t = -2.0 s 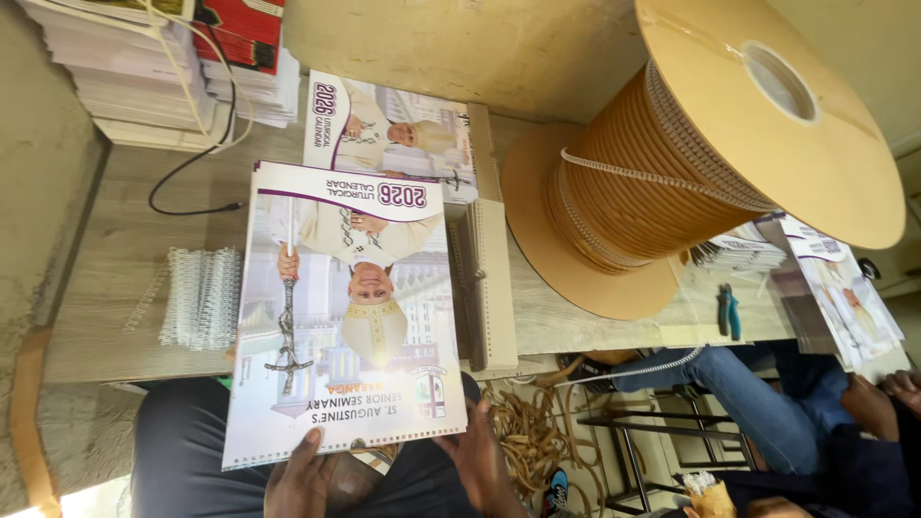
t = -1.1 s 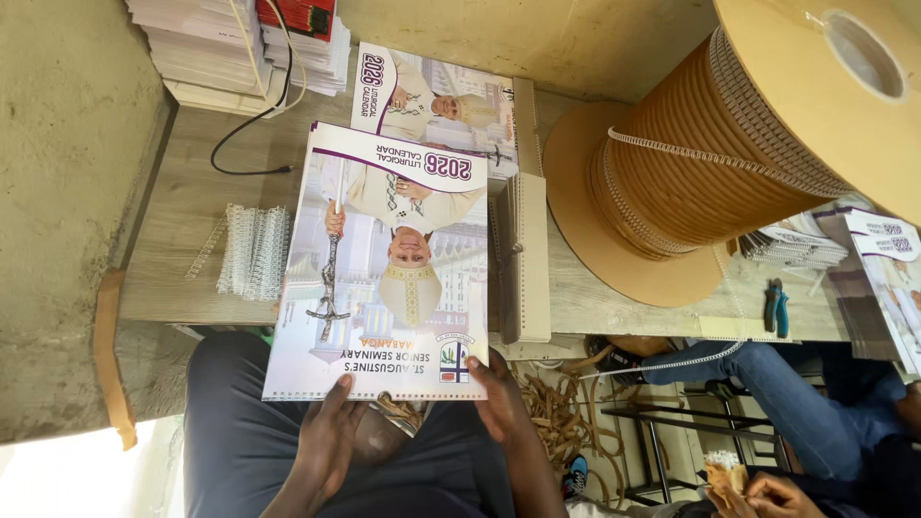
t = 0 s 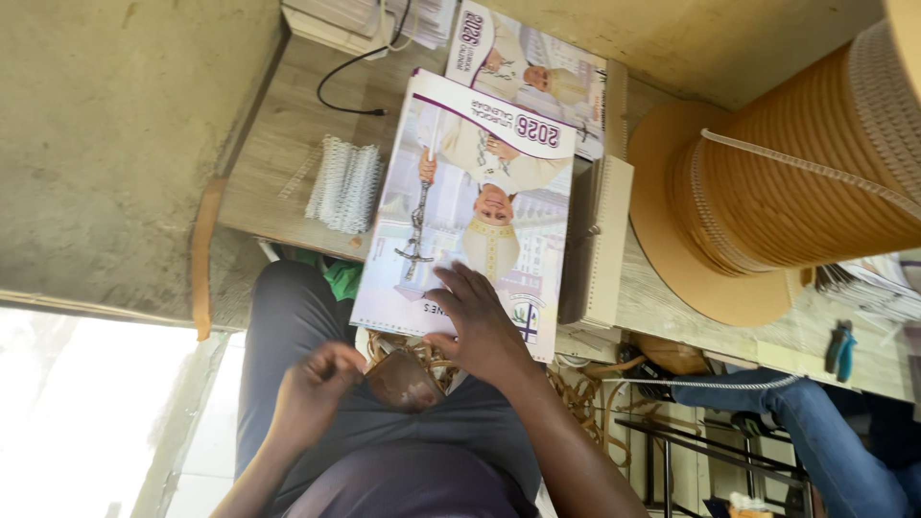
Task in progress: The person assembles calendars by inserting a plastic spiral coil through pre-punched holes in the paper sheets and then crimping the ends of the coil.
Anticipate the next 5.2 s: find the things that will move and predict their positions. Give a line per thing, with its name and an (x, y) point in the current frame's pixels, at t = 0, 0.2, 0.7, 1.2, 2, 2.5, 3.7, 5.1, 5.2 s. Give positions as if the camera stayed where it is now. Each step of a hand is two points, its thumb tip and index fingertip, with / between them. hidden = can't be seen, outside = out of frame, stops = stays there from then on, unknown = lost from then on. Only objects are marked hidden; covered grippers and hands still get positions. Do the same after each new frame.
left hand: (358, 365)/(363, 367) (349, 343)/(340, 305) (365, 331)/(353, 307) (377, 325)/(370, 300) (392, 312)/(359, 283) (393, 318)/(361, 282) (499, 368)/(517, 328) (522, 352)/(533, 331) (523, 350)/(530, 334)
right hand: (429, 338)/(429, 297) (426, 342)/(425, 300) (403, 347)/(421, 290) (408, 307)/(422, 287) (401, 324)/(404, 292) (410, 315)/(406, 289) (556, 384)/(569, 354) (516, 349)/(539, 322) (518, 351)/(542, 323)

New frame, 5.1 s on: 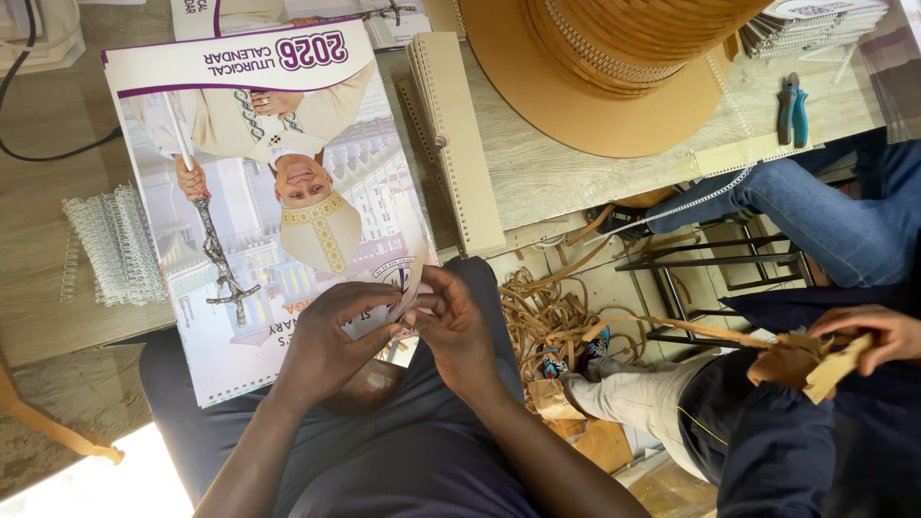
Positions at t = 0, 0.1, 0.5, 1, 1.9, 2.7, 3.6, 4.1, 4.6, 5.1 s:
left hand: (400, 327)/(403, 297) (399, 325)/(402, 302) (398, 324)/(399, 305) (394, 319)/(397, 303) (372, 308)/(379, 307) (404, 330)/(386, 299) (410, 266)/(384, 246) (407, 261)/(384, 248) stops
right hand: (406, 316)/(423, 271) (406, 319)/(426, 271) (404, 326)/(425, 276) (415, 309)/(435, 263) (398, 324)/(413, 312) (435, 301)/(438, 320) (407, 329)/(427, 336) stops

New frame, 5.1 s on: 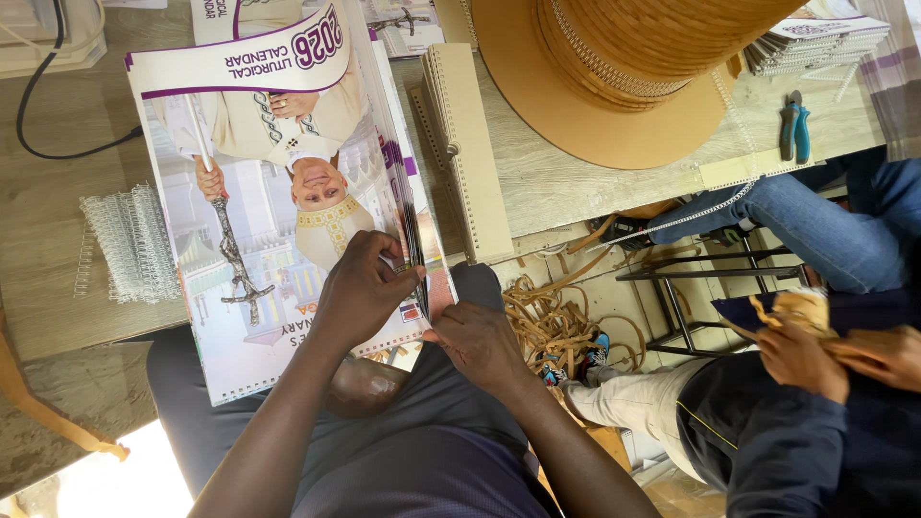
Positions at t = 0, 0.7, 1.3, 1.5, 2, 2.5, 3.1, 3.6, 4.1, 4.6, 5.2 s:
2026 liturgical calendar sheet set: (286, 206) (288, 206) (281, 206) (281, 208) (295, 211) (297, 217) (298, 208) (287, 215) outside (208, 74) (273, 66)
left hand: (420, 273)/(401, 261) (419, 272)/(401, 261) (399, 268)/(393, 268) (397, 267)/(392, 267) (391, 253)/(402, 264) (393, 440)/(376, 420) (373, 390)/(374, 349) (167, 334)/(177, 289) (117, 257)/(69, 201) (16, 214)/(13, 183) (202, 289)/(191, 286)
right hand: (423, 334)/(441, 340) (423, 332)/(445, 343) (424, 337)/(447, 341) (455, 311)/(464, 332) (457, 288)/(437, 270) (433, 288)/(421, 280) (435, 288)/(424, 277) (441, 292)/(424, 263) (411, 213)/(417, 153) (397, 147)/(412, 102) (403, 217)/(392, 202)

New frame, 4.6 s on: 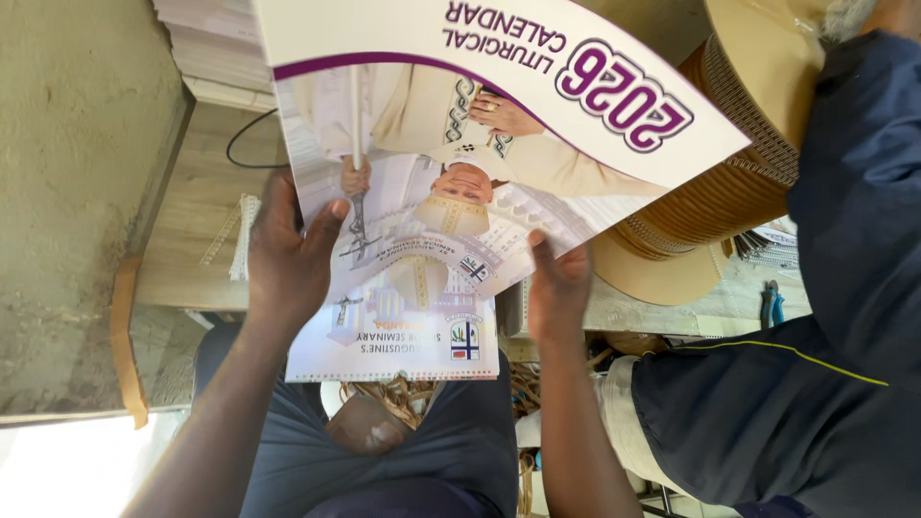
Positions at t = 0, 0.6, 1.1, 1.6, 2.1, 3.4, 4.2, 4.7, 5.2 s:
2026 liturgical calendar sheet set: (460, 151) (453, 156) (386, 274) stops
punched beige cardboard strip: (536, 249) (536, 249) (536, 249) (535, 245) (475, 238) (375, 394) stops
short white binding coil: (220, 237) (220, 237) (220, 237) (220, 237) (220, 237) hidden (189, 197) (343, 424) (328, 431)
left hand: (339, 188)/(323, 173) (324, 284)/(306, 281) (298, 377)/(302, 376) (300, 396)/(287, 351) (294, 389)/(277, 338) (302, 433)/(297, 373) (200, 245)/(198, 236) (287, 453)/(250, 432) (305, 422)/(300, 422)
right hand: (535, 221)/(548, 199) (496, 273)/(488, 262) (534, 294)/(553, 295) (524, 300)/(551, 281) (523, 327)/(533, 285) (444, 414)/(439, 373) (453, 408)/(451, 378) (339, 426)/(331, 419) (321, 435)/(312, 423)

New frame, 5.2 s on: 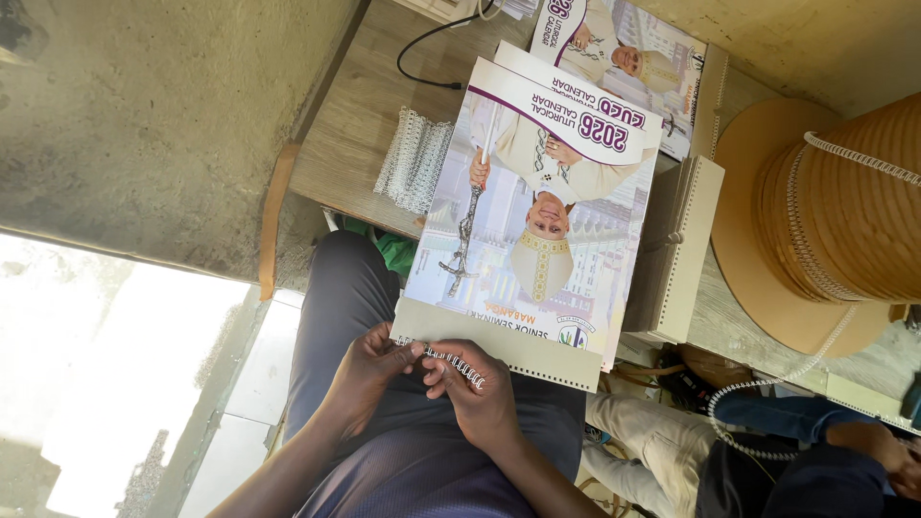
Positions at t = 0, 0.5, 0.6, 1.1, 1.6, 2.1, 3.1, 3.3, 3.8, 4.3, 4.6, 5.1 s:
short white binding coil: hidden hidden hidden hidden (376, 149) (376, 141) (362, 122) (370, 111) (354, 120) (367, 93) (506, 251) (510, 285)
short white binding coil: hidden hidden hidden hidden hidden hidden hidden hidden hidden (360, 131) (483, 278) (498, 308)
left hand: (422, 344)/(415, 343) (421, 341)/(413, 346) (420, 340)/(414, 343) (365, 277)/(364, 307) (365, 163)/(364, 169) (359, 180)/(383, 163) (360, 149)/(348, 134) (363, 144)/(358, 136) (361, 148)/(341, 136) (363, 127)/(358, 125) (491, 265)/(490, 248) (509, 293)/(509, 279)
right hand: (437, 363)/(429, 349) (471, 381)/(473, 374) (470, 368)/(487, 374) (470, 371)/(470, 385) (478, 382)/(464, 374) (474, 381)/(461, 372) (472, 380)/(462, 370) (473, 381)/(462, 371) (469, 385)/(460, 373) (464, 408)/(455, 404) (505, 271)/(503, 254) (520, 287)/(522, 286)

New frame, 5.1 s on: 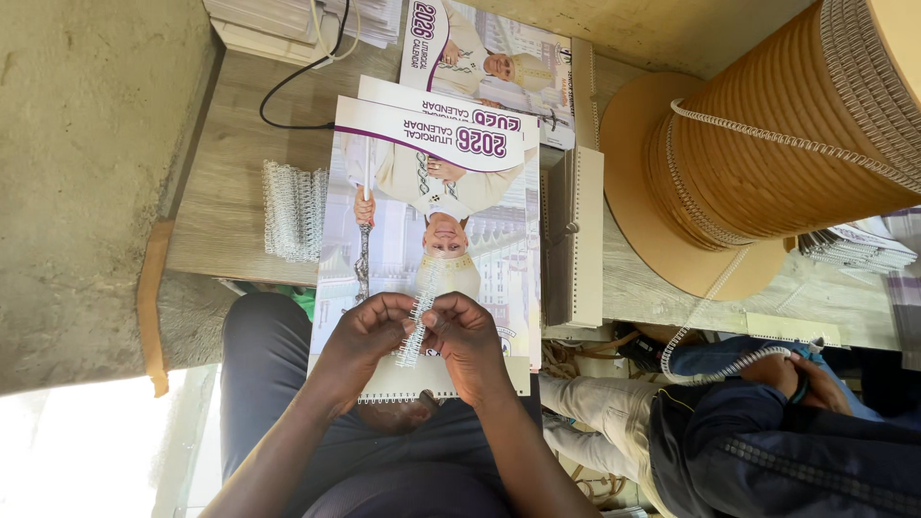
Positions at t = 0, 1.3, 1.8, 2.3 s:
short white binding coil: (420, 314) (452, 298) (458, 249) (462, 244)
short white binding coil: (412, 340) (434, 313) (438, 275) (441, 241)
left hand: (414, 325)/(414, 310) (434, 317)/(415, 296) (381, 293)/(370, 268) (393, 264)/(391, 247)
right hand: (427, 315)/(430, 312) (458, 294)/(471, 289) (532, 251)/(531, 232) (472, 235)/(478, 242)

